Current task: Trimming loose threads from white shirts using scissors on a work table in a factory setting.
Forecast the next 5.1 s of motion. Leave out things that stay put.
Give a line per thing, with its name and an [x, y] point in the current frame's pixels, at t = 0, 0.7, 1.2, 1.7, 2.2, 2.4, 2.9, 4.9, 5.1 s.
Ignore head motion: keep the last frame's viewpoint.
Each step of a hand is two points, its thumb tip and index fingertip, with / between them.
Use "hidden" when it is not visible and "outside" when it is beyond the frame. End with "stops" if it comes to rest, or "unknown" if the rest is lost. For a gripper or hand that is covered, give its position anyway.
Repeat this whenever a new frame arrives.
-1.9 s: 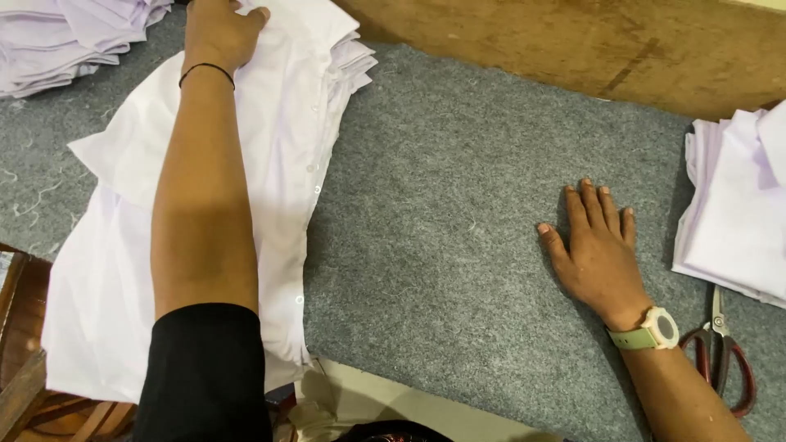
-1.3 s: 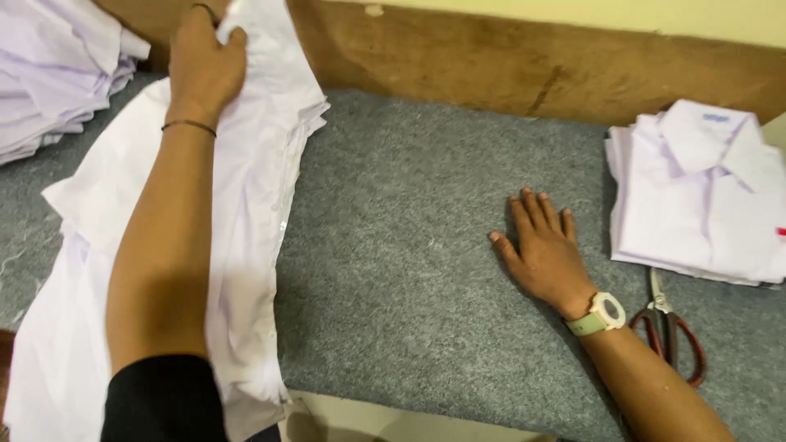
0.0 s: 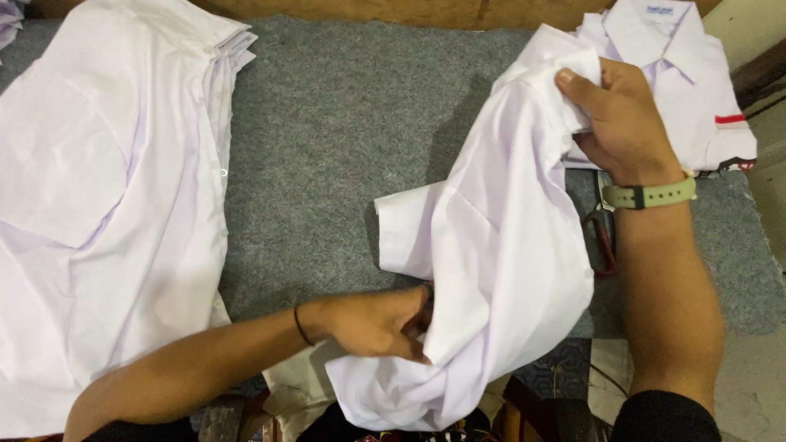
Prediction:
white collared shirt: [501, 233] [449, 256] [447, 265] [414, 212] [409, 213] [413, 224] [413, 219] [431, 226] [425, 226]
red-handled scissors: [601, 221] [601, 221] [601, 221] [601, 221] [601, 221] [601, 221] [601, 221] hidden [651, 108]
left hand: [433, 368]/[457, 335] [429, 161]/[414, 126] [423, 154]/[422, 148] [296, 86]/[302, 67] [277, 48]/[281, 38] [330, 103]/[285, 39] [396, 291]/[404, 301] [449, 159]/[452, 125] [452, 132]/[450, 120]
right hand: [557, 76]/[566, 86] [425, 179]/[418, 153] [429, 166]/[441, 132] [531, 99]/[522, 104] [563, 83]/[546, 92] [532, 116]/[554, 94] [488, 273]/[482, 267] unknown

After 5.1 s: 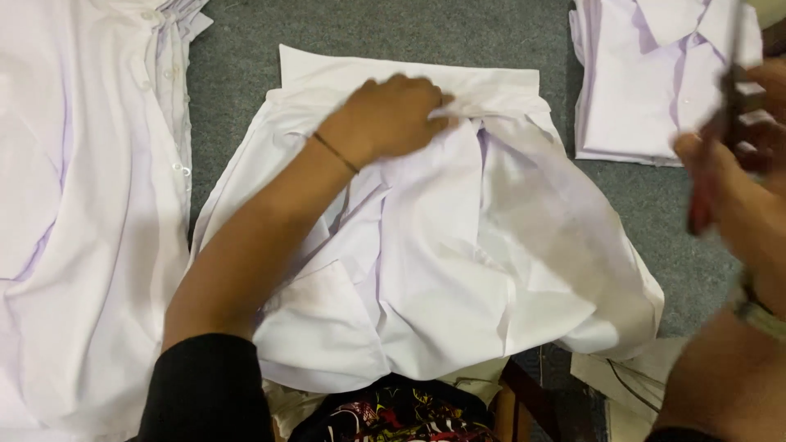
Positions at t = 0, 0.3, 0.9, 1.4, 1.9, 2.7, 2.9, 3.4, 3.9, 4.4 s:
white collared shirt: [424, 227] [414, 226] [423, 223] [423, 223] [415, 208] [424, 222] [423, 230] [426, 234] [420, 239] [421, 218]
red-handled scissors: [727, 123] [494, 73] [504, 61] [493, 57] [534, 23] [569, 15] [541, 20] [516, 68] [596, 30] [607, 34]
left hand: [455, 120]/[450, 102] [441, 73]/[457, 61] [428, 34]/[432, 40] [343, 66]/[327, 31] [280, 49]/[296, 41] [383, 113]/[325, 114] [364, 144]/[353, 122] [334, 123]/[338, 78] [402, 160]/[453, 133] [407, 50]/[390, 44]
right hand: [677, 139]/[719, 75] [488, 101]/[495, 70] [502, 117]/[505, 81] [503, 113]/[512, 63] [542, 77]/[544, 40] [562, 65]/[594, 11] [536, 83]/[555, 43] [511, 113]/[516, 93] [583, 65]/[595, 27] [581, 63]/[596, 26]

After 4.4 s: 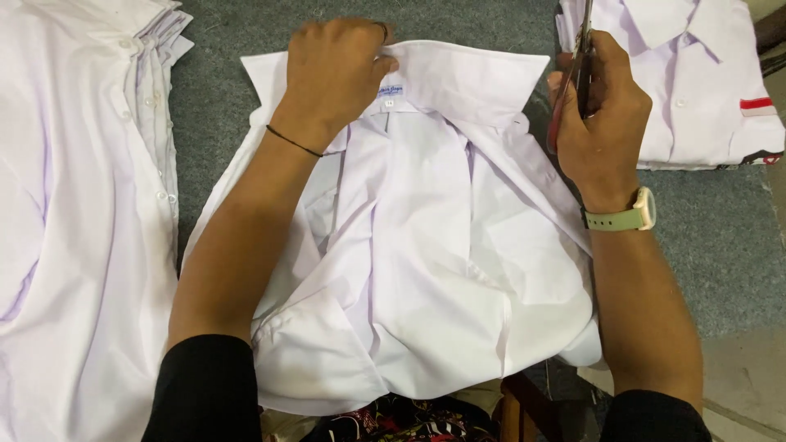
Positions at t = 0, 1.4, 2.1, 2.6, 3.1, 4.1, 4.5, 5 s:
white collared shirt: [411, 233] [395, 210] [432, 159] [422, 188] [390, 189] [447, 181] [407, 201] [405, 203]
red-handled scissors: [577, 68] [543, 167] [693, 71] [557, 170] [594, 182] [680, 218] [427, 154] [434, 154]
left hand: [389, 63]/[371, 58] [256, 119]/[198, 119] unknown
right hand: [566, 72]/[578, 35] [516, 191]/[559, 152] [717, 58]/[715, 37] [522, 183]/[565, 158] [571, 205]/[604, 167] [662, 144]/[667, 119] [408, 179]/[425, 147] [417, 181]/[430, 142]

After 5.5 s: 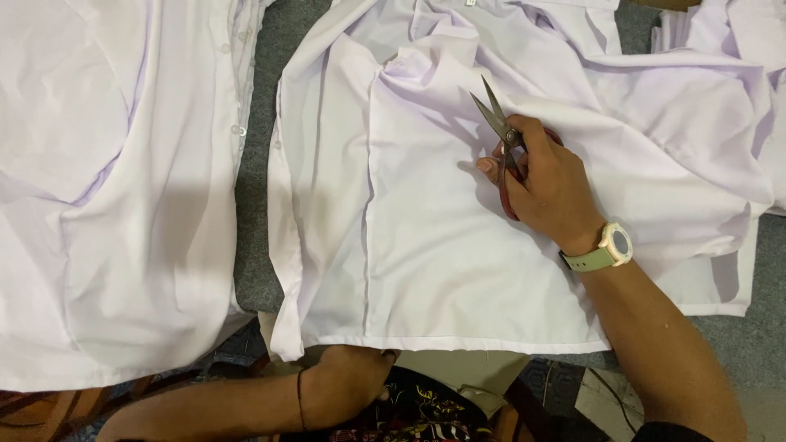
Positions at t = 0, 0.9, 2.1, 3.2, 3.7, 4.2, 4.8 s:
white collared shirt: [467, 184] [481, 181] [503, 178] [514, 197] stops
red-handled scissors: [508, 139] [539, 125] [610, 132] [619, 108] [617, 115] [627, 116] [670, 103]
left hand: [396, 402]/[406, 381] [372, 69]/outside outside [413, 173]/[423, 155] [318, 199]/[306, 185] [408, 323]/[410, 293] [268, 288]/[278, 258]
right hand: [485, 158]/[507, 126] [515, 141]/[541, 126] [568, 127]/[592, 110] [566, 121]/[600, 114] [573, 120]/[600, 113] [581, 117]/[612, 116] [613, 102]/[645, 109]

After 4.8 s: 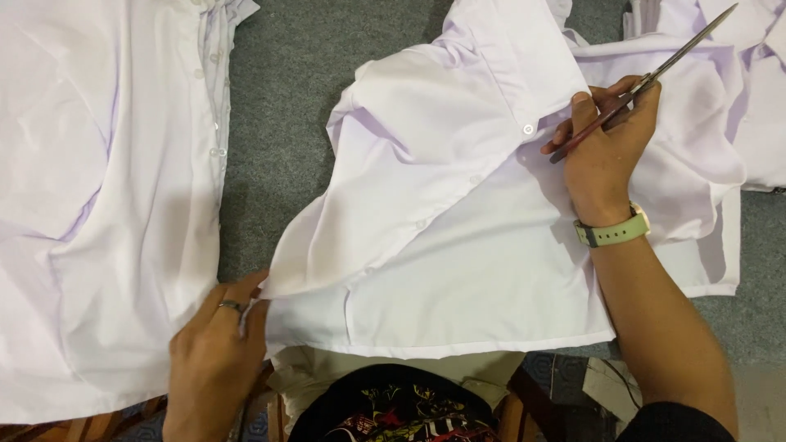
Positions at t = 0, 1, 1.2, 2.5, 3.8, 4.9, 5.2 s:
red-handled scissors: [636, 91] [619, 89] [659, 97] [574, 101] [570, 109] [558, 106] [562, 95]
left hand: [257, 304]/[264, 274] [394, 207]/[383, 213] [420, 197]/[426, 176] [422, 167]/[422, 167] [346, 110]/[343, 91] [432, 227]/[434, 210] [449, 245]/[445, 177]
right hand: [582, 94]/[612, 98] [583, 101]/[612, 83] [605, 96]/[643, 80] [541, 116]/[562, 95] [536, 121]/[571, 98] [523, 120]/[558, 93] [527, 116]/[569, 80]

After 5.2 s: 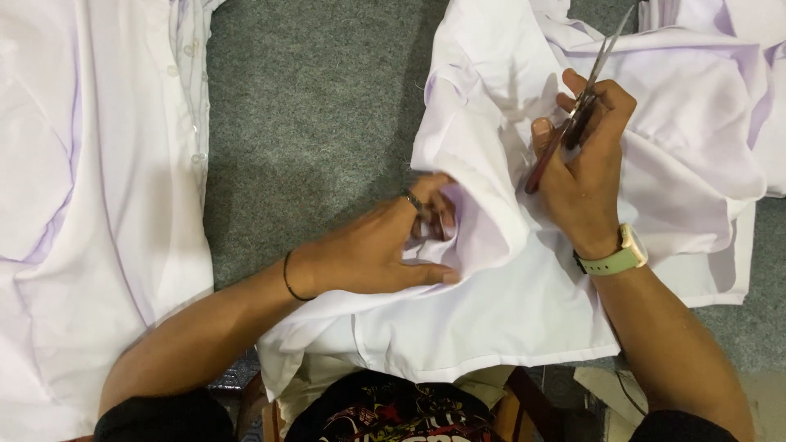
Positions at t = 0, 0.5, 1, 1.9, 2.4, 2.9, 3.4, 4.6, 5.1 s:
white collared shirt: [510, 209] [543, 235] [551, 236] [532, 216] [527, 223] [539, 234] [531, 221] [495, 207] [490, 208]
red-handled scissors: [581, 104] [663, 93] [623, 111] [625, 109] [614, 111] [618, 117] [659, 109] [529, 150] [523, 161]
left hand: [455, 268]/[451, 192] [533, 238]/[558, 183] [534, 244]/[546, 205] [441, 138]/[416, 179] [294, 436]/[313, 413] [486, 259]/[503, 253] [373, 174]/[369, 101] [462, 147]/[454, 123] [459, 147]/[446, 118]
right hand: [541, 127]/[589, 87] [611, 105]/[654, 83] [549, 129]/[617, 107] [557, 120]/[615, 104] [555, 116]/[608, 103] [585, 114]/[617, 107] [660, 100]/[668, 91] [532, 174]/[547, 126] [533, 179]/[536, 138]

